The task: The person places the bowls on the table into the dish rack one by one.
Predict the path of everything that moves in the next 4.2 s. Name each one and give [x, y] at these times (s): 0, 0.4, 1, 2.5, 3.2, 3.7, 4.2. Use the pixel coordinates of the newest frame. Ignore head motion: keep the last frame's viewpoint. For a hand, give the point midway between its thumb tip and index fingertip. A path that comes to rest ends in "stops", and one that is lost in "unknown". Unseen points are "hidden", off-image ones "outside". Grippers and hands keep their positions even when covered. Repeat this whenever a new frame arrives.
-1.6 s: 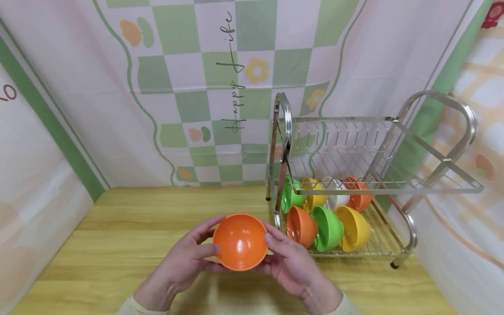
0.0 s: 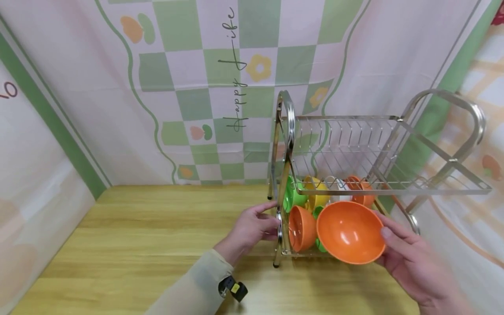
orange plastic bowl: [352, 231] [378, 222] [393, 220] [377, 228] stops

